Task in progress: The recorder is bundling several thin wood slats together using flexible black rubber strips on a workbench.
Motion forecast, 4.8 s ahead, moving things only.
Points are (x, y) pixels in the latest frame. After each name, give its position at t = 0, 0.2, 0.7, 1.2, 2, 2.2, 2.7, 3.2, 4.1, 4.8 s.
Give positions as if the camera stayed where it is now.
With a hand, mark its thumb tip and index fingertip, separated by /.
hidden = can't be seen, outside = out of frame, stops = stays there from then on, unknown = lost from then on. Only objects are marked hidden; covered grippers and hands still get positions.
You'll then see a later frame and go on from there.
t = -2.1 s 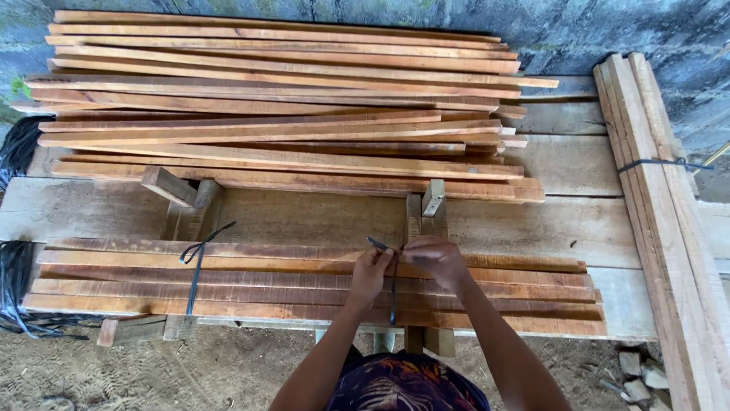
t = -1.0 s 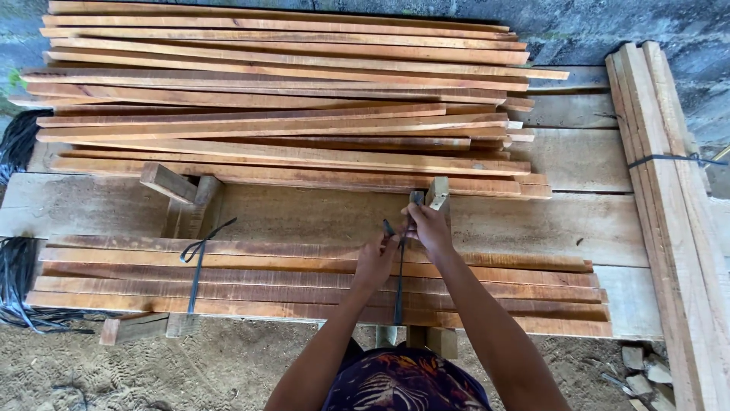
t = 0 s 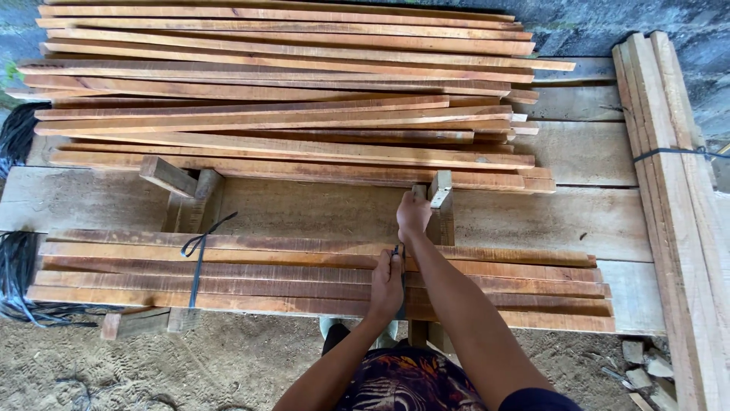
left hand: (395, 254)/(403, 258) (398, 260)/(407, 265) (403, 263)/(404, 257) (390, 247)/(399, 256) (395, 248)/(406, 257) (391, 247)/(403, 254) (389, 235)/(399, 248) (394, 259)/(405, 262) (398, 236)/(399, 236) (394, 215)/(400, 228)
right hand: (409, 196)/(406, 210) (394, 198)/(395, 214) (382, 204)/(390, 222) (392, 215)/(401, 221) (397, 195)/(395, 207) (384, 202)/(383, 217) (393, 203)/(392, 222) (383, 204)/(386, 221) (424, 202)/(414, 218) (402, 268)/(408, 259)

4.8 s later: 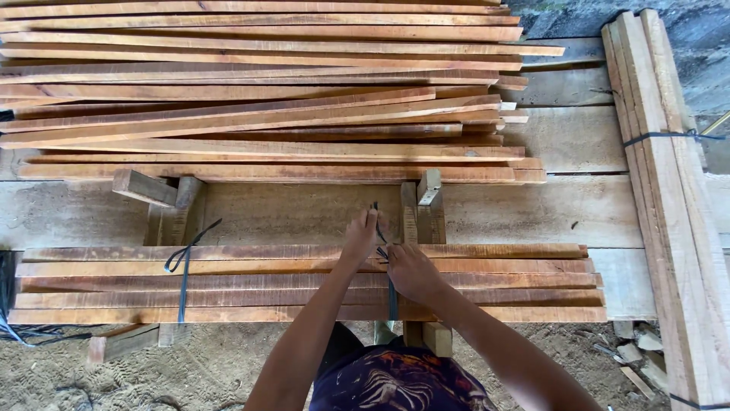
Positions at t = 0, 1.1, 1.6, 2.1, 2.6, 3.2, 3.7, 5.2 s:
left hand: (375, 211)/(382, 223) (394, 239)/(391, 235) (393, 242)/(388, 238) (393, 239)/(388, 245) (395, 246)/(388, 240) (387, 242)/(376, 239) (390, 237)/(377, 236) (391, 244)/(384, 246)
right hand: (386, 263)/(391, 254) (410, 228)/(409, 255) (377, 213)/(381, 234) (398, 249)/(394, 234) (397, 249)/(394, 240) (394, 246)/(389, 239) (392, 240)/(392, 240) (385, 219)/(394, 223)

